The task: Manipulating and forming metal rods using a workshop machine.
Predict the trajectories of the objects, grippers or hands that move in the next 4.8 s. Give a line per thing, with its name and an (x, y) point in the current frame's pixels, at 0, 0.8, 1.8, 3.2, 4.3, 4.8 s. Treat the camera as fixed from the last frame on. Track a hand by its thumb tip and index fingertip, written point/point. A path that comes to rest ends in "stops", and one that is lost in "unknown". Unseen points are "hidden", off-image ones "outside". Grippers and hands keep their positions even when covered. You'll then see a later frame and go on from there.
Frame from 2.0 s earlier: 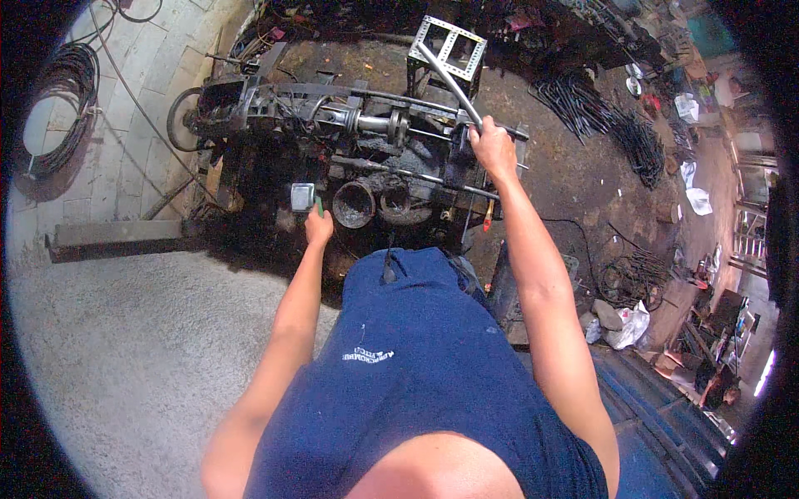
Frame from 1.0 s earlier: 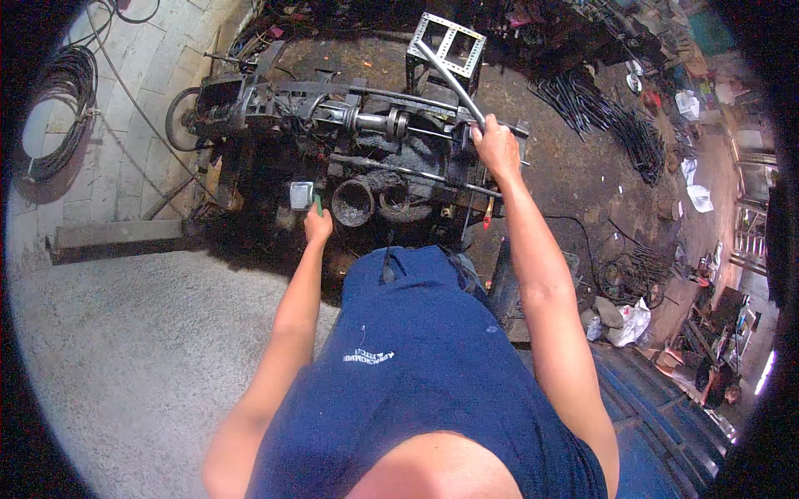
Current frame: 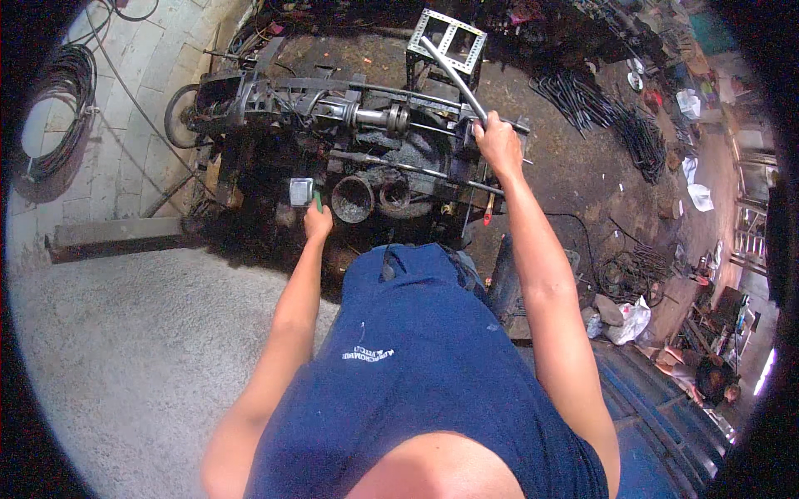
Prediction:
long silver tubular clamp handle: (459, 82) (461, 83) (463, 83) (473, 84) (502, 96) (519, 140)
thin straight steel rod: (441, 130) (442, 132) (443, 131) (448, 131) (473, 141) (510, 158)
dark sliding vise carriage: (463, 155) (464, 155) (465, 155) (473, 154) (491, 159) (501, 170)
left hand: (325, 206)/(315, 197) (325, 206)/(315, 197) (325, 206)/(314, 198) (321, 208)/(315, 203) (303, 238)/(289, 230) (467, 77)/(482, 57)
right hand: (477, 124)/(491, 124) (478, 125)/(493, 126) (479, 124)/(493, 126) (489, 126)/(502, 128) (514, 150)/(530, 147) (543, 210)/(553, 218)

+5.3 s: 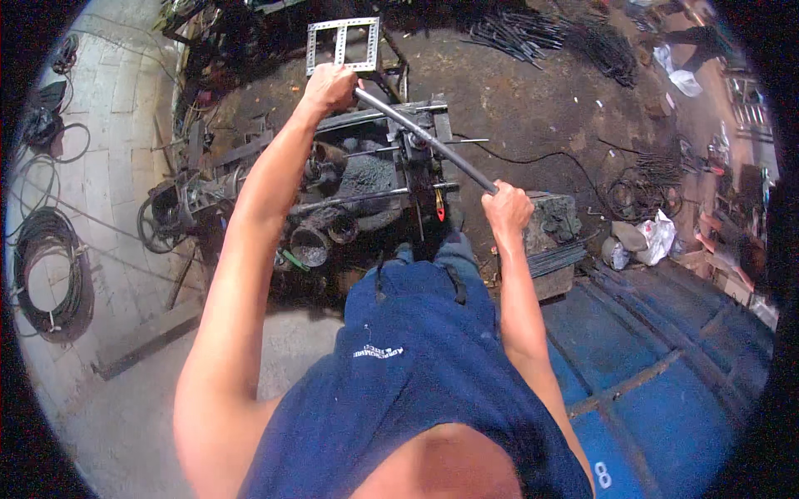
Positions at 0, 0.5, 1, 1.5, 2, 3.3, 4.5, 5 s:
long silver tubular clamp handle: (419, 132) (400, 138) (396, 130) (406, 135) (400, 142) (402, 130) (404, 117) (404, 117)
thin straight steel rod: (437, 141) (437, 141) (437, 141) (437, 141) (437, 141) (453, 150) (420, 209) (398, 194)
left hand: (355, 87)/(343, 87) (338, 179)/(331, 181) (392, 270)/(393, 267) (375, 303)/(381, 308) (374, 299)/(377, 301) (340, 167)/(327, 153) (302, 212)/(282, 196) (298, 283)/(284, 275)
right hand: (493, 188)/(499, 188) (497, 92)/(498, 76) (299, 120)/(324, 122) (500, 99)/(508, 90) (445, 134)/(449, 120) (460, 154)/(462, 150) (420, 215)/(424, 211) (403, 203)/(407, 200)

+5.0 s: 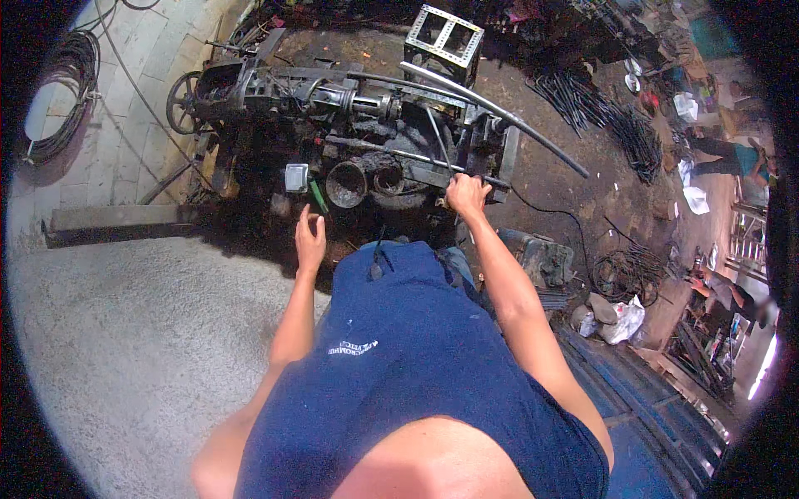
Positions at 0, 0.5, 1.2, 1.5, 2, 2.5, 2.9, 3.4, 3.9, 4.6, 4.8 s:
thin straight steel rod: (453, 176) (449, 187) (459, 154) (474, 153) (526, 138) (615, 108) (615, 111) (615, 142) (601, 279) (562, 304) (562, 291)
left hand: (321, 218)/(308, 204) (341, 192)/(337, 183) (344, 65)/(420, 59) (361, 38)/(455, 38) (353, 50)/(432, 50) (349, 72)/(414, 61) (374, 58)/(443, 48) (400, 71)/(458, 72) (521, 166)/(527, 172) (573, 253)/(565, 254) (565, 252)/(558, 252)
right hand: (454, 185)/(456, 186) (449, 193)/(448, 197) (457, 174)/(458, 162) (465, 169)/(466, 157) (515, 143)/(499, 132) (628, 120)/(620, 101) (625, 125)/(618, 109) (621, 148)/(618, 137) (592, 268)/(586, 271) (550, 295)/(545, 299) (547, 282)/(543, 284)

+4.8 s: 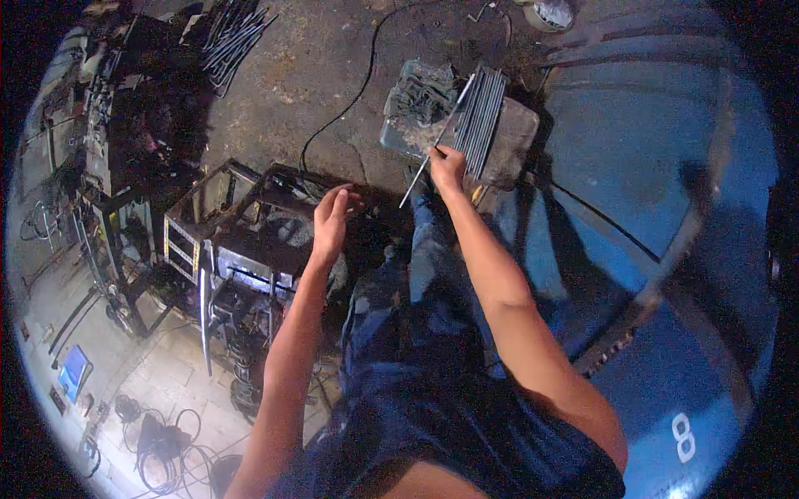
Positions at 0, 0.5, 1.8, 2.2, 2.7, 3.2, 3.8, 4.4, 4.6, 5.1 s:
thin straight steel rod: (438, 140) (418, 108) (419, 104) (419, 104) (419, 104) hidden hidden hidden hidden hidden
thin straight steel rod: hidden hidden (490, 136) (485, 142) (342, 164) (220, 342) (214, 400) (211, 423) (216, 421) (221, 419)
left hand: (343, 189)/(351, 185) (357, 172)/(364, 173) (419, 162)/(417, 163) (404, 155)/(405, 159) (212, 205)/(264, 163) (144, 402)/(125, 373) (195, 440)/(175, 453) (220, 428)/(215, 422) (224, 427)/(224, 419) (228, 423)/(224, 417)
right hand: (427, 149)/(434, 148) (413, 117)/(418, 118) (483, 142)/(488, 141) (483, 144)/(481, 142) (351, 180)/(352, 168) (237, 348)/(231, 344) (220, 405)/(213, 395) (137, 451)/(137, 442) (135, 444)/(144, 447) (152, 457)/(150, 455)

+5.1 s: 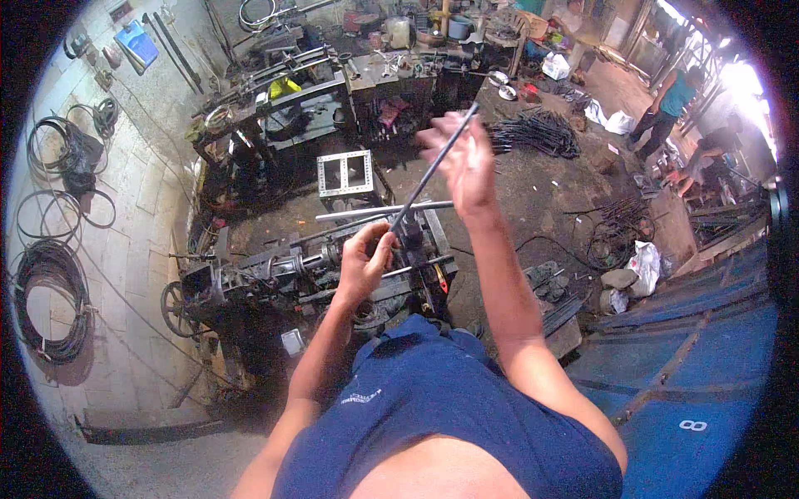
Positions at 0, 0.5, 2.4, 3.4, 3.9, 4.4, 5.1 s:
long silver tubular clamp handle: (402, 208) (402, 208) (418, 214) stops
thin straight steel rod: (395, 226) (441, 254) (483, 217) (469, 215) (430, 226) (423, 226) (423, 226)
left hand: (389, 235)/(393, 230) (405, 243)/(403, 228) (404, 224)/(384, 225) (407, 221)/(388, 221) (375, 298)/(358, 287) (361, 398)/(343, 398) (356, 381)/(336, 382)
right hand: (479, 120)/(449, 110) (459, 265)/(460, 265) (478, 226)/(481, 227) (458, 226)/(456, 223) (432, 230)/(427, 222) (433, 231)/(430, 223) (446, 226)/(445, 213)

